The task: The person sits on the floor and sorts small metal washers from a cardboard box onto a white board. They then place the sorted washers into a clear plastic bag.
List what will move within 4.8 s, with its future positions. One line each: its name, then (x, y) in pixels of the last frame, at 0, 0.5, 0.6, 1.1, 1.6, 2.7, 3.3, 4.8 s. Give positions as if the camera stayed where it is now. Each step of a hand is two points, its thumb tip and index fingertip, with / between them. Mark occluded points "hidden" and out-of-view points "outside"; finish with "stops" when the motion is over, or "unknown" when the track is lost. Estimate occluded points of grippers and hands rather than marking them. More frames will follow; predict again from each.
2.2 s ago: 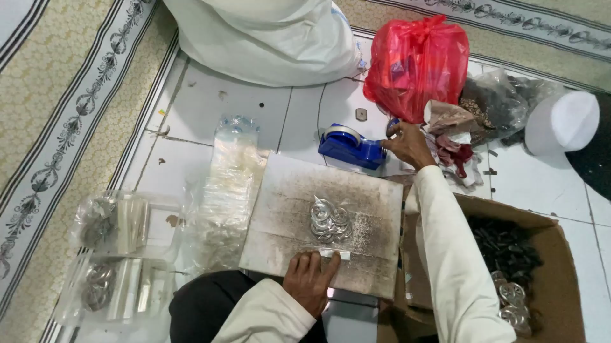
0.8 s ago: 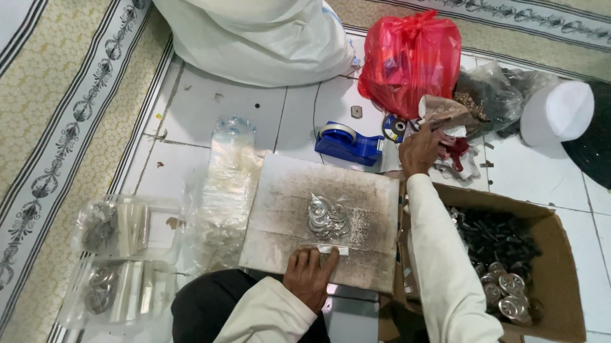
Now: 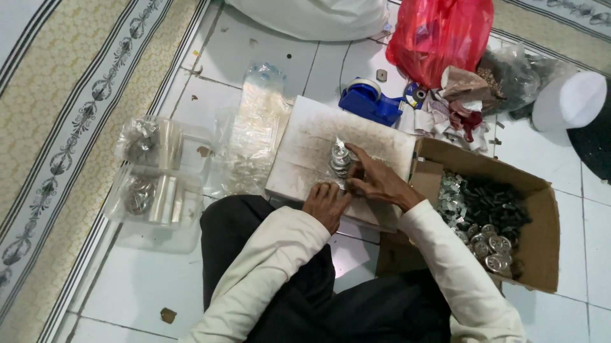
left hand: (338, 209)/(346, 199) (338, 211)/(349, 196) (338, 211)/(349, 196) (338, 212)/(350, 195) (336, 212)/(353, 189) (333, 198)/(338, 187) (327, 182)/(326, 181) (320, 191)/(312, 185)
right hand: (351, 181)/(343, 145) (350, 181)/(346, 141) (350, 184)/(348, 142) (348, 183)/(351, 139) (345, 183)/(367, 151) (364, 197)/(373, 182) (361, 195)/(371, 183) (347, 191)/(356, 196)

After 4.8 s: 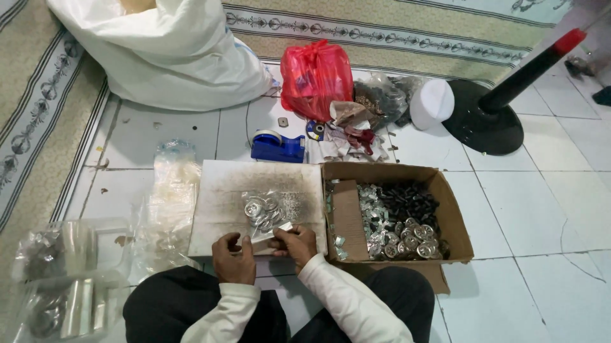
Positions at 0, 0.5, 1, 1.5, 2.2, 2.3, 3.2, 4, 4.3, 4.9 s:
left hand: (247, 238)/(238, 235) (255, 206)/(257, 195) (256, 201)/(255, 198) (254, 201)/(250, 199) (250, 199)/(249, 199) (251, 202)/(249, 201) (254, 205)/(250, 206) (251, 209)/(249, 207) (253, 209)/(251, 208) (241, 207)/(239, 208)

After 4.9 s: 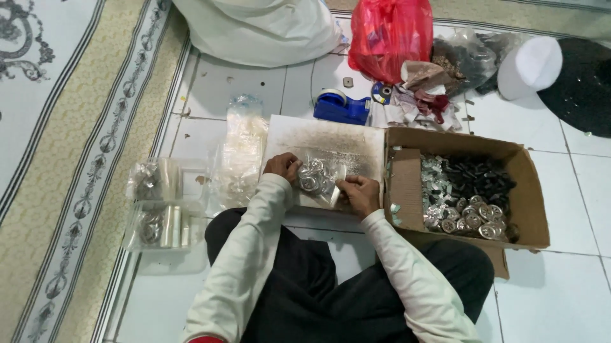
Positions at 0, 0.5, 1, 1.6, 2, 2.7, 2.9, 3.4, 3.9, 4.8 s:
clear plastic bag of metal washers: (317, 177) (245, 184) (165, 218) (170, 225) (158, 232) stops
left hand: (299, 161)/(297, 163) (226, 169)/(226, 172) (138, 207)/(142, 208) (148, 212)/(145, 207) (294, 180)/(293, 170) (315, 182)/(315, 171) (376, 181)/(373, 179) (462, 216)/(467, 213) (466, 220)/(471, 218) (436, 195)/(439, 190)
right hand: (337, 182)/(343, 181) (262, 184)/(270, 182) (177, 214)/(185, 207) (198, 201)/(202, 194) (335, 196)/(336, 184) (346, 194)/(353, 184) (407, 179)/(411, 174) (483, 215)/(485, 207) (483, 222)/(484, 216) (496, 197)/(503, 195)

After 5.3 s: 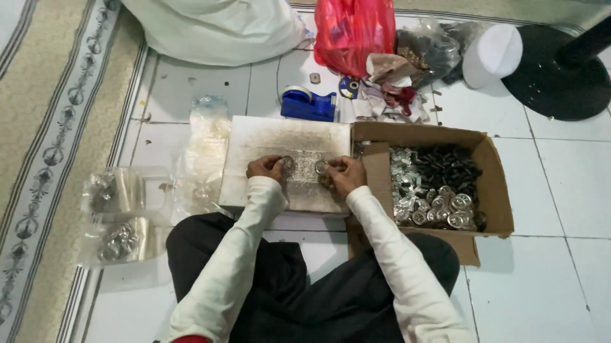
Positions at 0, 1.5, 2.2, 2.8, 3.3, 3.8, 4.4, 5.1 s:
round metal washer: (322, 167) (309, 170) stops
round metal washer: hidden hidden hidden (433, 190) (316, 163) (278, 161) (285, 161) (285, 161)
round metal washer: hidden hidden hidden (467, 194) (362, 163) (302, 166) stops
left hand: (283, 162)/(282, 158) (438, 214)/(441, 205) (445, 203)/(445, 202) (422, 187)/(423, 182) (310, 163)/(310, 161) (282, 157)/(275, 151) (425, 202)/(430, 198) (428, 210)/(433, 204)
right hand: (327, 165)/(331, 161) (462, 216)/(462, 211) (481, 203)/(481, 203) (469, 195)/(475, 191) (367, 165)/(370, 160) (336, 168)/(336, 160) (457, 207)/(456, 197) (458, 212)/(460, 208)

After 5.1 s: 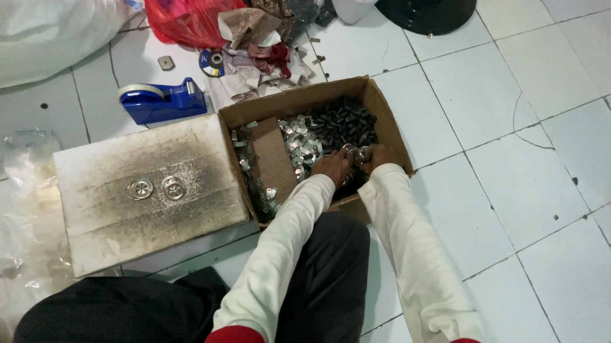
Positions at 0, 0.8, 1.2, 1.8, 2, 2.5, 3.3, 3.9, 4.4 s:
round metal washer: hidden hidden hidden (273, 140) (210, 155) (147, 182) (142, 184) stops
round metal washer: hidden (371, 142) (374, 141) (312, 136) (252, 145) (167, 182) stops
left hand: (338, 172)/(341, 163) (346, 180)/(343, 175) (349, 169)/(350, 167) (272, 141)/(273, 137) (204, 153)/(204, 151) (144, 178)/(138, 178) (330, 163)/(333, 156) (341, 164)/(341, 161) (345, 173)/(337, 172)
right hand: (365, 165)/(366, 160) (372, 142)/(373, 138) (375, 139)/(377, 136) (321, 133)/(326, 129) (263, 141)/(267, 135) (201, 167)/(198, 158) (363, 152)/(361, 144) (373, 157)/(371, 157) (377, 157)/(376, 160)

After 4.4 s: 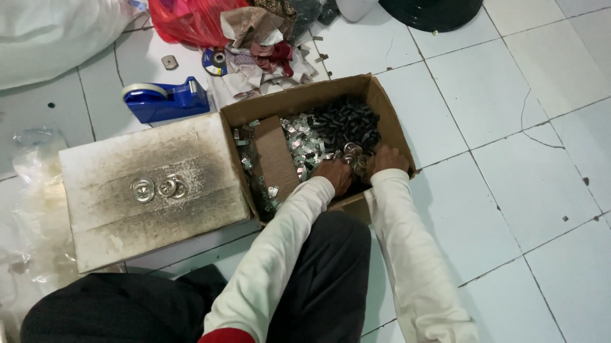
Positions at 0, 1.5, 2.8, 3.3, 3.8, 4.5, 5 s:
round metal washer: hidden (187, 180) (151, 187) stops
round metal washer: hidden (231, 169) (173, 181) stops
round metal washer: hidden hidden hidden hidden hidden (341, 164) (261, 157)
round metal washer: hidden hidden hidden hidden hidden (367, 140) (329, 139)
left hand: (349, 179)/(340, 177) (178, 182)/(178, 179) (332, 167)/(331, 166) (335, 170)/(335, 167) (338, 170)/(336, 165) (341, 156)/(344, 153) (256, 159)/(256, 157)
right hand: (382, 163)/(381, 166) (236, 168)/(241, 160) (346, 163)/(355, 158) (359, 157)/(363, 152) (360, 152)/(366, 147) (362, 142)/(369, 135) (333, 136)/(336, 131)

